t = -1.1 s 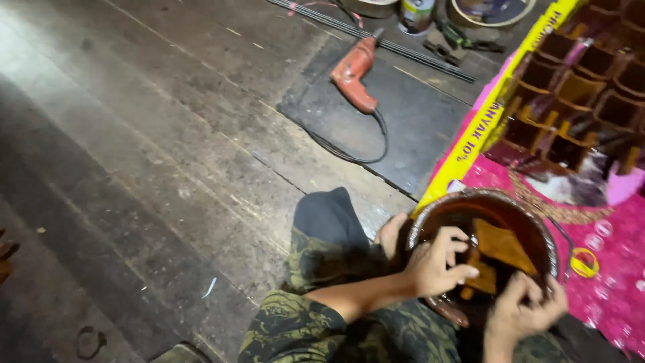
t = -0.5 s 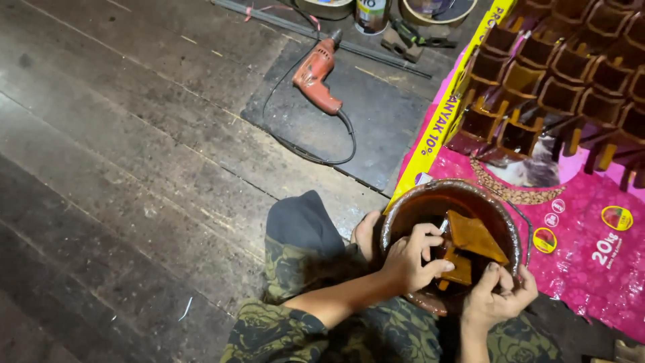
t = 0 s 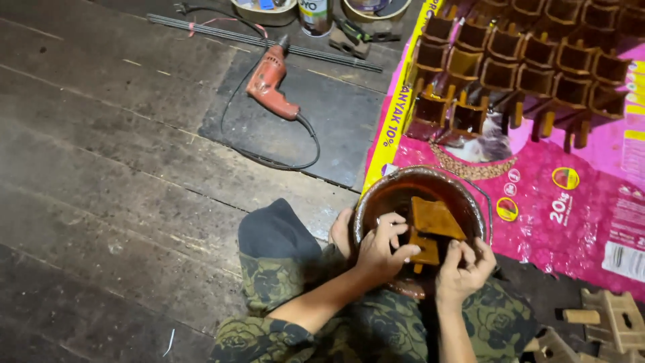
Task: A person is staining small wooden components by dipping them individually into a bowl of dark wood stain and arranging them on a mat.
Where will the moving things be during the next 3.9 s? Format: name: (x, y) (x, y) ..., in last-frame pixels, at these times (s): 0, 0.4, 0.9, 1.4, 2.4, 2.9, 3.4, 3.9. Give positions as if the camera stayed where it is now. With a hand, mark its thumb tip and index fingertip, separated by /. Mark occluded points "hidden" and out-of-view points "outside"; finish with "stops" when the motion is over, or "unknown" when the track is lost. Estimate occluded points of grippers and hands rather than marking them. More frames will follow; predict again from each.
stained wooden component with peg: (431, 233) (435, 236) (434, 229) (438, 230) (440, 239) (444, 231) (446, 234) (470, 237)
left hand: (415, 251)/(401, 222) (418, 251)/(405, 224) (417, 251)/(405, 226) (430, 245)/(415, 203) (451, 241)/(463, 189) (435, 251)/(405, 214) (432, 241)/(403, 210) (447, 252)/(412, 208)
right hand: (459, 245)/(480, 243) (461, 246)/(481, 244) (459, 247)/(478, 244) (468, 254)/(492, 238) (446, 234)/(459, 200) (455, 230)/(494, 230) (460, 235)/(498, 233) (492, 251)/(533, 241)

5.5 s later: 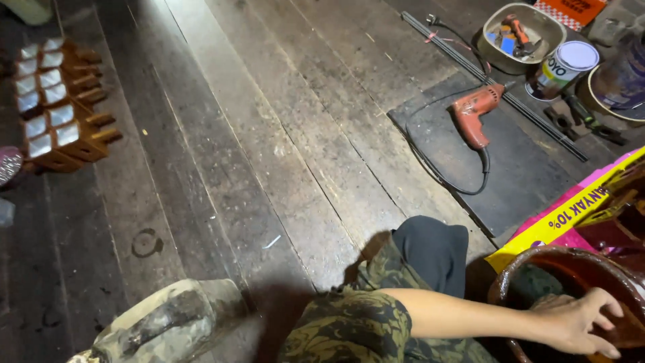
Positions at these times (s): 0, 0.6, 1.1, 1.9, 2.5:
stained wooden component with peg: (627, 333) outside outside (625, 342) (621, 353)
left hand: (618, 355)/(613, 316) (614, 344)/(598, 303) outside/(622, 320) (614, 347)/(608, 307) (613, 352)/(607, 314)

